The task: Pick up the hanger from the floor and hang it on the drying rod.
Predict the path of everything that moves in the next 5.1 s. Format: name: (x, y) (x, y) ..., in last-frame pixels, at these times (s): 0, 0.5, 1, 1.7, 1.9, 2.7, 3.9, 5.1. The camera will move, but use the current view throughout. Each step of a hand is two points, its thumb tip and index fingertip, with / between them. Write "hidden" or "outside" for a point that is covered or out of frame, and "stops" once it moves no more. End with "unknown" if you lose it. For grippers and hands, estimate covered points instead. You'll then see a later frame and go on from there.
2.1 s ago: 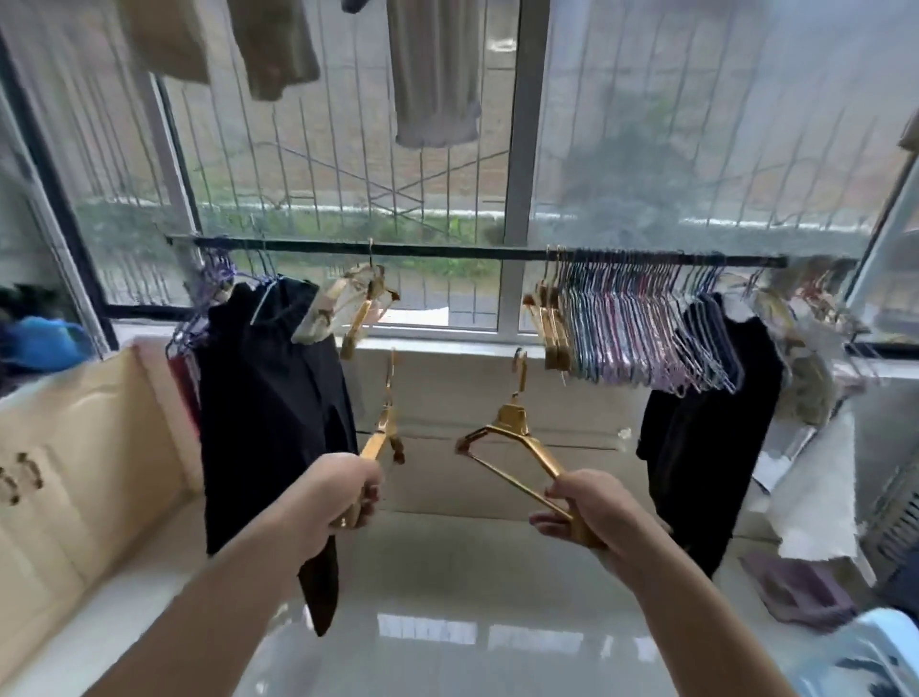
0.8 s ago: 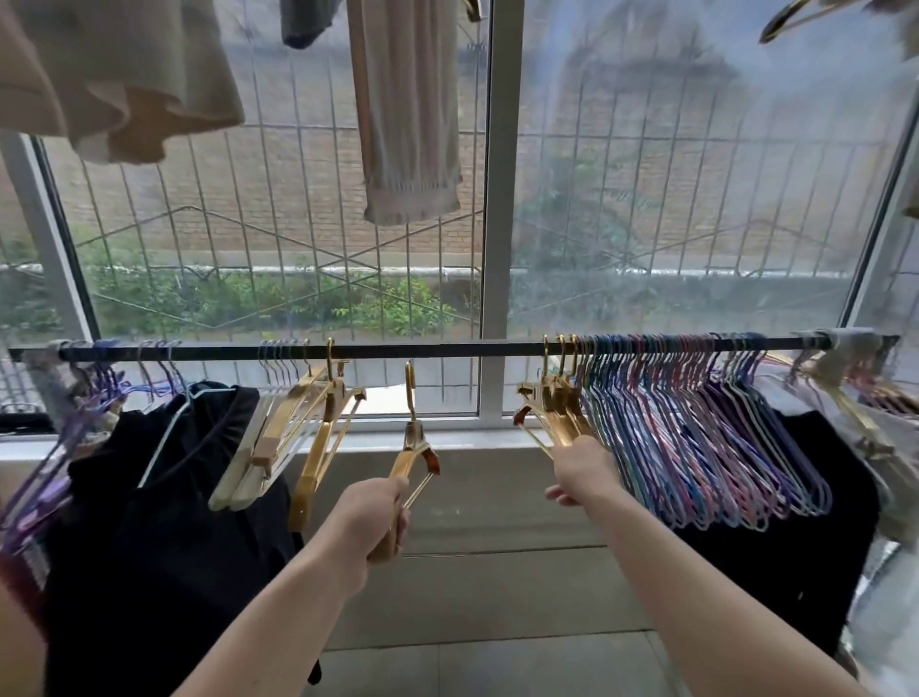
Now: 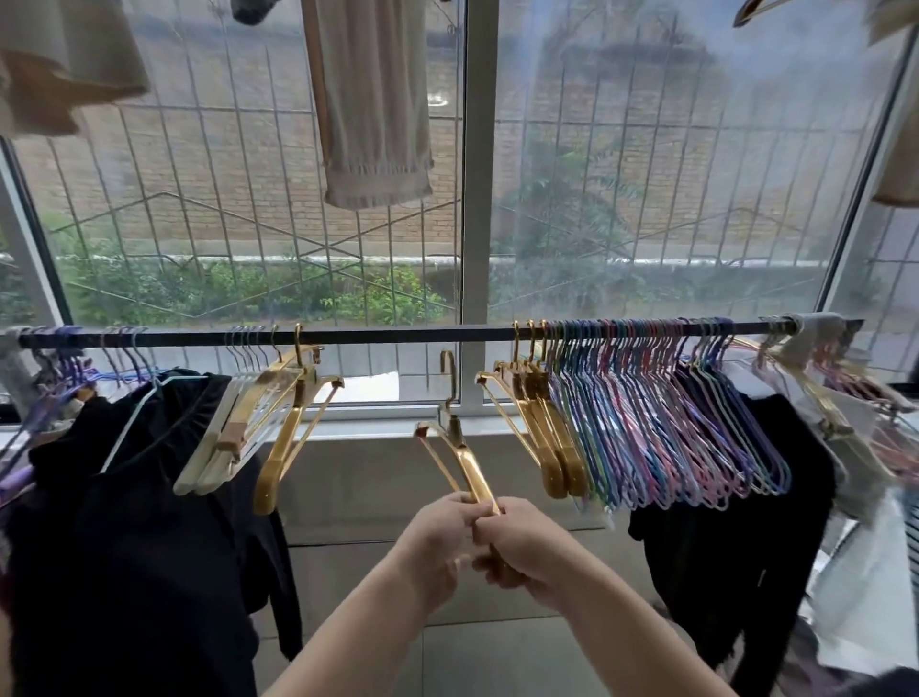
gold metal hanger: (459, 453) (497, 385) (512, 406) (503, 416) stops
left hand: (488, 510)/(502, 512) (365, 491)/(382, 488) (343, 526)/(360, 524) outside outside unknown
right hand: (473, 530)/(457, 525) (497, 410)/(500, 428) (508, 444)/(509, 457) outside outside unknown

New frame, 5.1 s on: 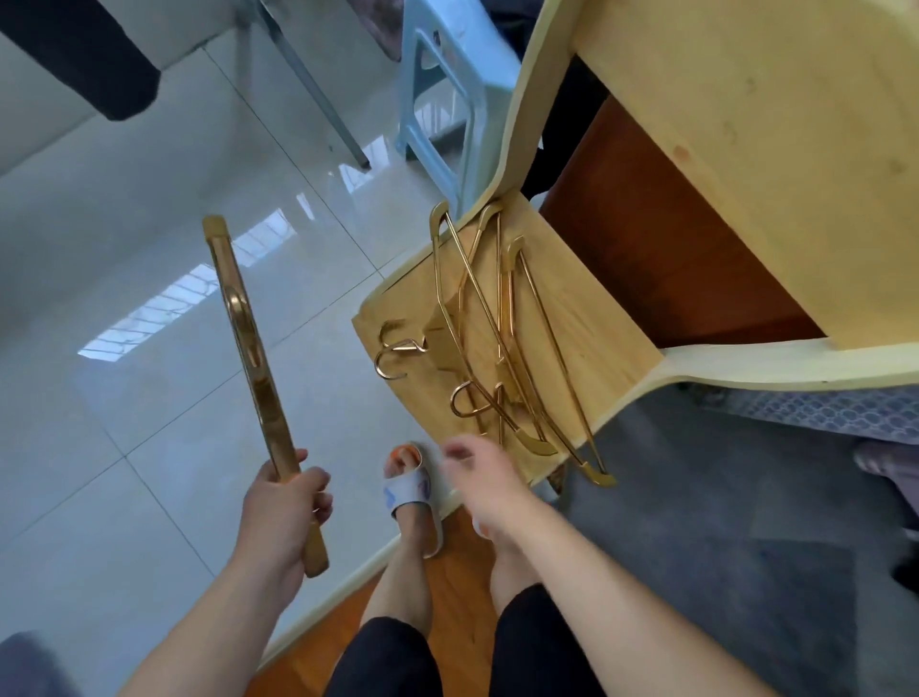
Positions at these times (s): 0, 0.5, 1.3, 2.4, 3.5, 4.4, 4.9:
gold metal hanger: (258, 381) (276, 441) (320, 424) outside outside hidden hidden
gold metal hanger: (538, 366) (538, 366) (593, 365) (418, 402) outside hidden hidden
left hand: (325, 471)/(312, 451) (333, 506)/(321, 489) (370, 498)/(356, 477) (187, 529)/(171, 508) outside unknown
right hand: (446, 460)/(439, 448) (589, 486)/(622, 442) (646, 480)/(661, 463) (537, 633)/(551, 607) outside unknown

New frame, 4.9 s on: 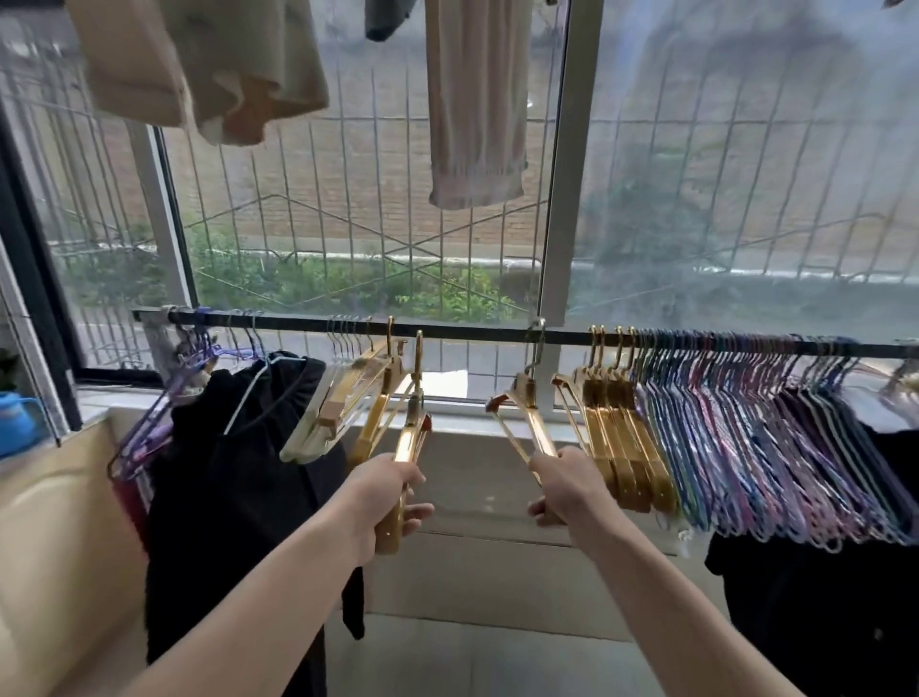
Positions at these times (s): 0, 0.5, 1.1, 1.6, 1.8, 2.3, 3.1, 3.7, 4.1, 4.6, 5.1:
gold metal hanger: (411, 434) (403, 411) (428, 406) (436, 414) (457, 420) (500, 384) (525, 405) (554, 431) hidden hidden hidden
gold metal hanger: (528, 420) (573, 397) (562, 412) (547, 408) (556, 412) (556, 412) (556, 412) (556, 412) hidden hidden hidden
left hand: (420, 482)/(417, 469) (416, 456)/(416, 453) (443, 449)/(441, 448) (443, 440)/(455, 454) (492, 459)/(503, 470) (426, 433)/(433, 438) (410, 462)/(421, 465) (649, 693)/outside outside outside outside
right hand: (536, 459)/(539, 467) (557, 432)/(562, 427) (555, 460)/(571, 440) (516, 432)/(531, 430) (464, 465)/(466, 456) (507, 431)/(518, 426) (532, 461)/(529, 462) outside unknown

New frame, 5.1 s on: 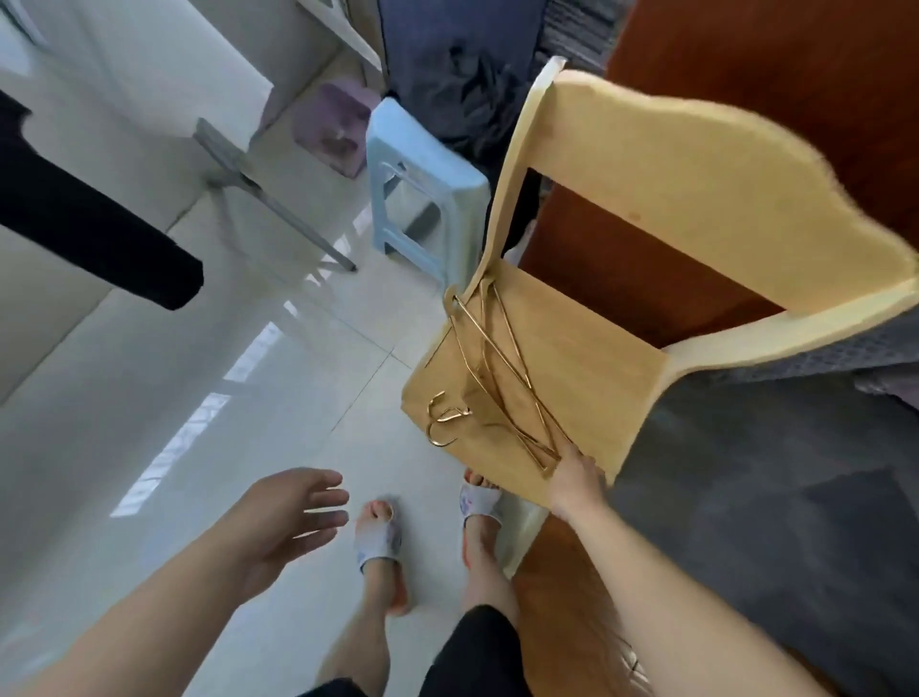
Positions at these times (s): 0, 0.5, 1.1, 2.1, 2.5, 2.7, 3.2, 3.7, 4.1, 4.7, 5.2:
gold metal hanger: (495, 388) (496, 385) (383, 344) (378, 466) (370, 454) (365, 459) (352, 384) (246, 544) (248, 559) (243, 556) outside
gold metal hanger: (505, 371) (505, 371) (505, 371) (505, 371) (505, 371) (505, 371) (505, 371) (505, 371) (502, 383) (531, 365) (359, 473)
left hand: (336, 479)/(344, 483) (333, 506)/(342, 509) (191, 409)/(219, 383) (155, 492)/(218, 458) (139, 456)/(196, 443) (131, 462)/(181, 454) (232, 458)/(225, 457) (296, 591)/(291, 593) (297, 588)/(287, 583) (298, 608)/(288, 602) outside
right hand: (557, 475)/(567, 443) (567, 464)/(573, 416) (506, 443)/(495, 407) (551, 528)/(536, 512) (530, 521)/(516, 509) (530, 514)/(514, 507) (472, 484)/(479, 475) (490, 506)/(485, 488) (531, 471)/(557, 428) (601, 470)/(607, 443) (438, 575)/(439, 582)

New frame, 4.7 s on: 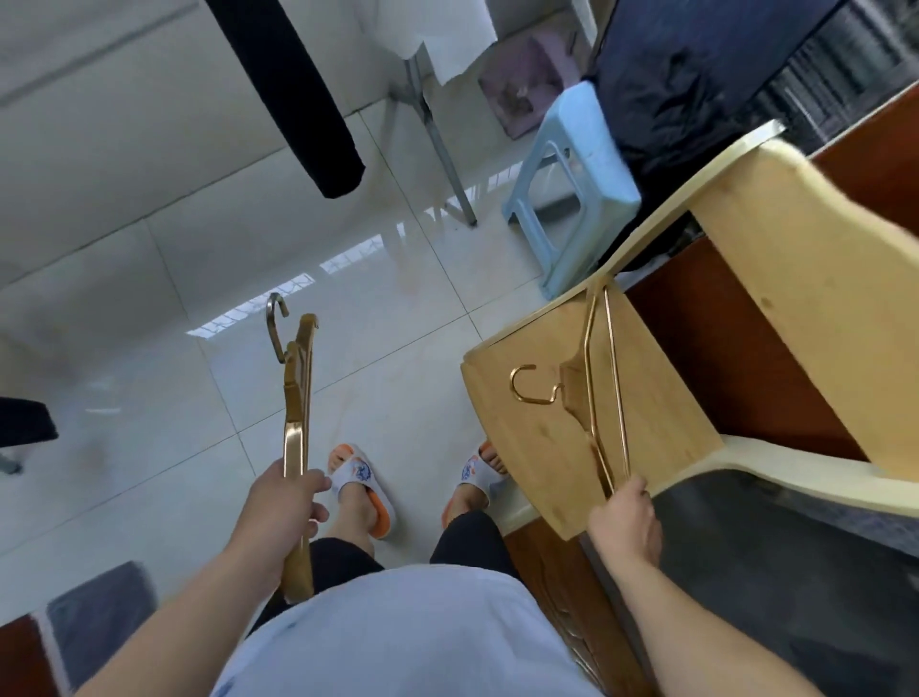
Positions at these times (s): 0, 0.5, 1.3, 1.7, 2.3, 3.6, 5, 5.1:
gold metal hanger: (297, 417) (35, 529) hidden hidden hidden hidden hidden hidden
gold metal hanger: (593, 388) (356, 452) hidden hidden hidden hidden hidden hidden
left hand: (323, 477)/(317, 469) (124, 587)/(118, 553) unknown
right hand: (609, 510)/(626, 491) (438, 513)/(436, 519) outside unknown

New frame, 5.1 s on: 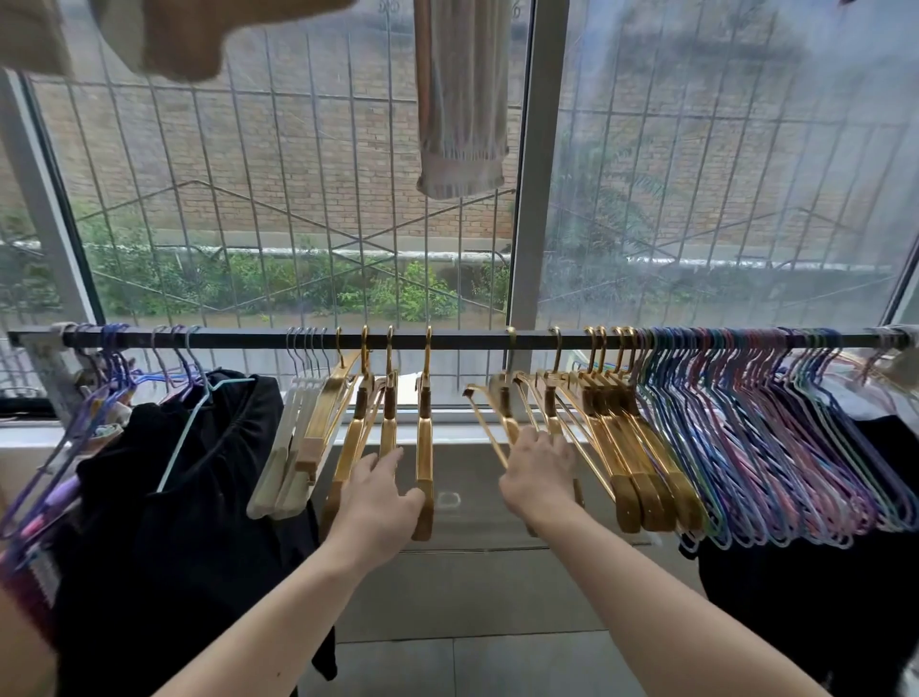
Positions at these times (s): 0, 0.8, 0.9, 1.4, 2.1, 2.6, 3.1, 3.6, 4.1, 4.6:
gold metal hanger: (620, 441) (620, 441) (620, 441) (612, 424) (511, 441) (531, 430) (511, 430) stops
gold metal hanger: (602, 441) (602, 441) (602, 441) (594, 417) (494, 433) (509, 399) (496, 428) stops
gold metal hanger: (510, 417) (450, 437) (450, 428) (491, 419) (491, 419) (491, 419) (491, 419) (491, 419) (491, 419) hidden
gold metal hanger: (556, 417) (484, 435) (480, 422) (480, 422) (480, 422) (480, 422) (480, 422) (480, 422) (480, 422) hidden
gold metal hanger: (388, 428) (397, 420) (402, 411) (426, 433) (426, 433) (426, 433) (426, 433) (426, 433) (426, 433) hidden
gold metal hanger: (425, 438) (430, 424) (429, 416) (465, 427) (465, 427) (465, 427) (465, 427) (465, 427) (465, 427) hidden
pair of gold metal hangers: (653, 446) (653, 446) (653, 446) (638, 427) (560, 431) (575, 437) (575, 408) (595, 384) stops
bunch of thin colorful hangers: (689, 446) (689, 446) (689, 446) (689, 446) (689, 446) (670, 444) (619, 430) (635, 441) (634, 440) (571, 442)
left hand: (412, 488)/(398, 440) (443, 477)/(427, 431) (454, 471)/(443, 425) (640, 446)/(639, 454) (545, 451)/(494, 427) (554, 440)/(529, 397) (604, 445)/(580, 408) (619, 398)/(601, 360) (629, 347)/(626, 326) (551, 349)/(556, 319)
right hand: (519, 466)/(522, 441) (528, 439)/(543, 420) (591, 425)/(619, 413) (655, 447)/(653, 445) (560, 447)/(553, 442) (647, 405)/(677, 393) (627, 404)/(632, 407) (641, 379)/(633, 378) (670, 360)/(659, 343) (716, 363)/(717, 323)

